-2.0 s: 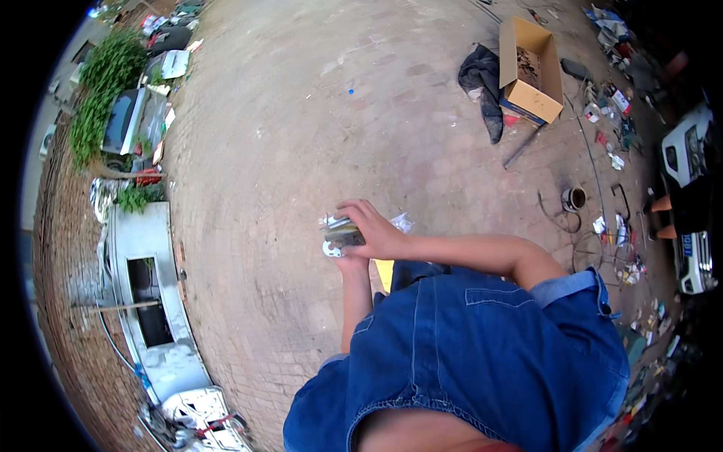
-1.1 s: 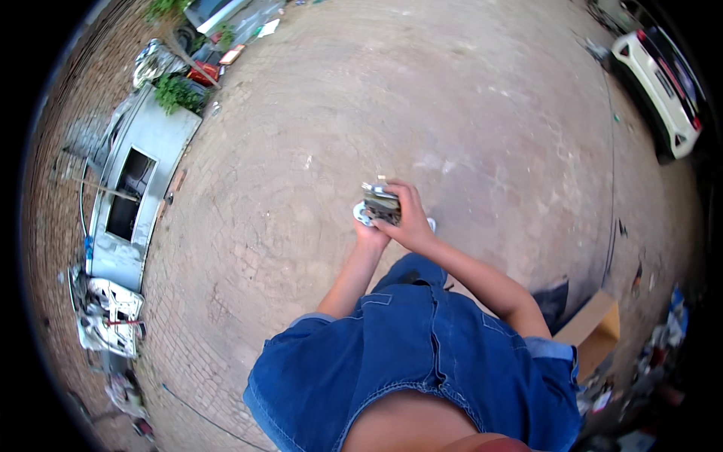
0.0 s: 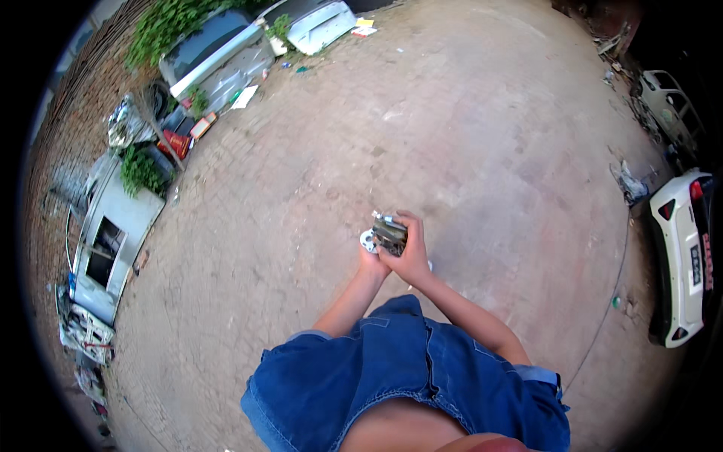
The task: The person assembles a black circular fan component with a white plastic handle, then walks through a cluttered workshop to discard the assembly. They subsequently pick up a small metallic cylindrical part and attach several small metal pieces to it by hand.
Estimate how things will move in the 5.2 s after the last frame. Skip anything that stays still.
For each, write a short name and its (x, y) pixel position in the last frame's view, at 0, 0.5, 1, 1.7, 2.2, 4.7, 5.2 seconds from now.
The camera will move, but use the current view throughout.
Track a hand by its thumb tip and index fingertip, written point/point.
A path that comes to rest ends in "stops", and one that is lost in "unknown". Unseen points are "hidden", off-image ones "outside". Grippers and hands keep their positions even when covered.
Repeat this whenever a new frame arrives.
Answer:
stack of scrap metal parts: (386, 235) (470, 94) (480, 36) (503, 12) (507, 2) outside outside
left hand: (368, 229)/(386, 220) (455, 96)/(466, 94) (469, 39)/(476, 37) (496, 13)/(502, 13) (502, 3)/(506, 3) outside outside
right hand: (383, 251)/(399, 222) (474, 91)/(486, 80) (483, 33)/(488, 26) (504, 10)/(508, 6) (508, 1)/outside outside outside

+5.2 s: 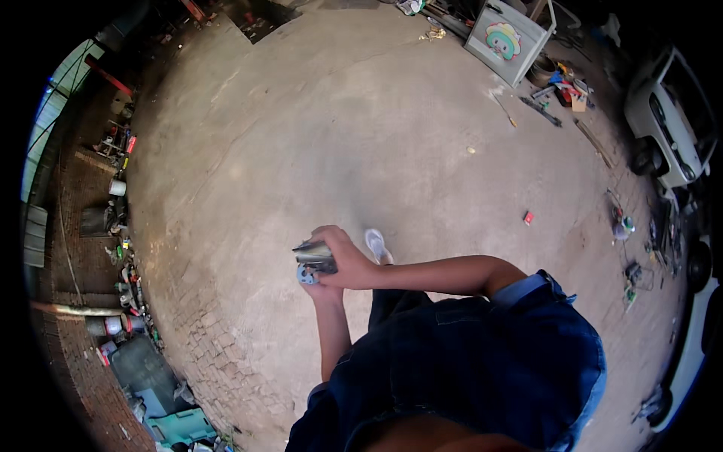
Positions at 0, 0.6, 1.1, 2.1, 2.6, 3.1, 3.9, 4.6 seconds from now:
stack of scrap metal parts: (314, 260) (290, 68) (259, 29) outside outside outside outside outside
left hand: (303, 255)/(311, 241) (282, 74)/(292, 67) (254, 35)/(262, 34) outside outside outside outside outside
right hand: (323, 272)/(316, 240) (287, 68)/(292, 51) (260, 25)/(262, 16) outside outside outside outside outside

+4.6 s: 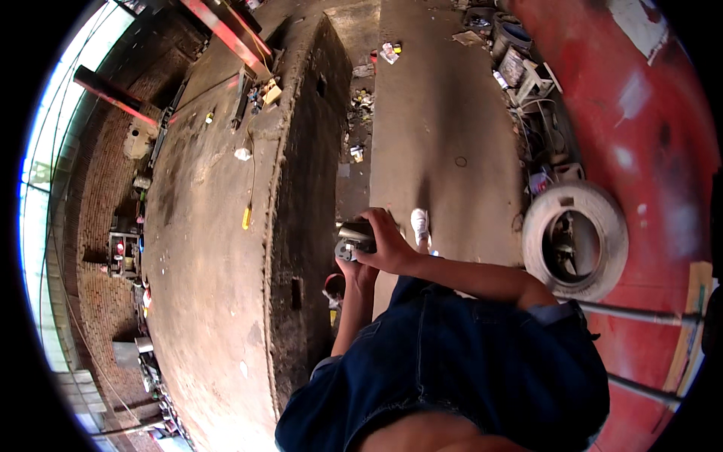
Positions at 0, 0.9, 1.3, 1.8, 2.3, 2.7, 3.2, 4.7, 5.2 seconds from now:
stack of scrap metal parts: (355, 240) (370, 4) outside outside outside outside outside outside outside
left hand: (343, 237)/(354, 223) (361, 12)/(369, 8) outside outside outside outside outside outside outside
right hand: (360, 253)/(363, 217) outside outside outside outside outside outside outside outside

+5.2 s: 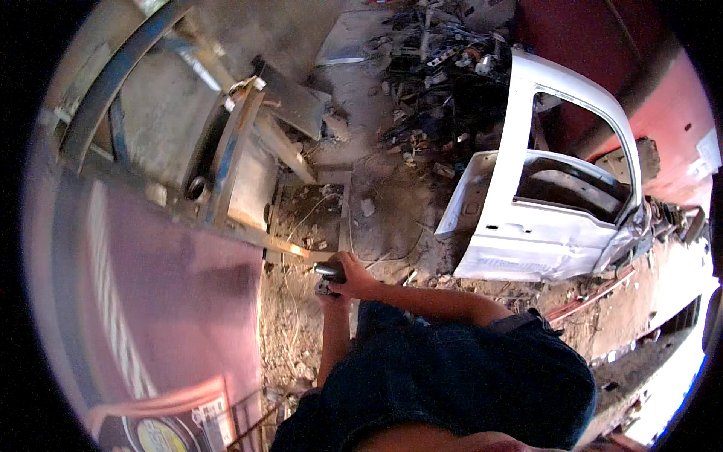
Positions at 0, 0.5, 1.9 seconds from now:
left hand: (317, 273)/(329, 259) outside/(445, 2) (478, 327)/(476, 322)
right hand: (331, 284)/(334, 255) (506, 57)/(529, 49) outside

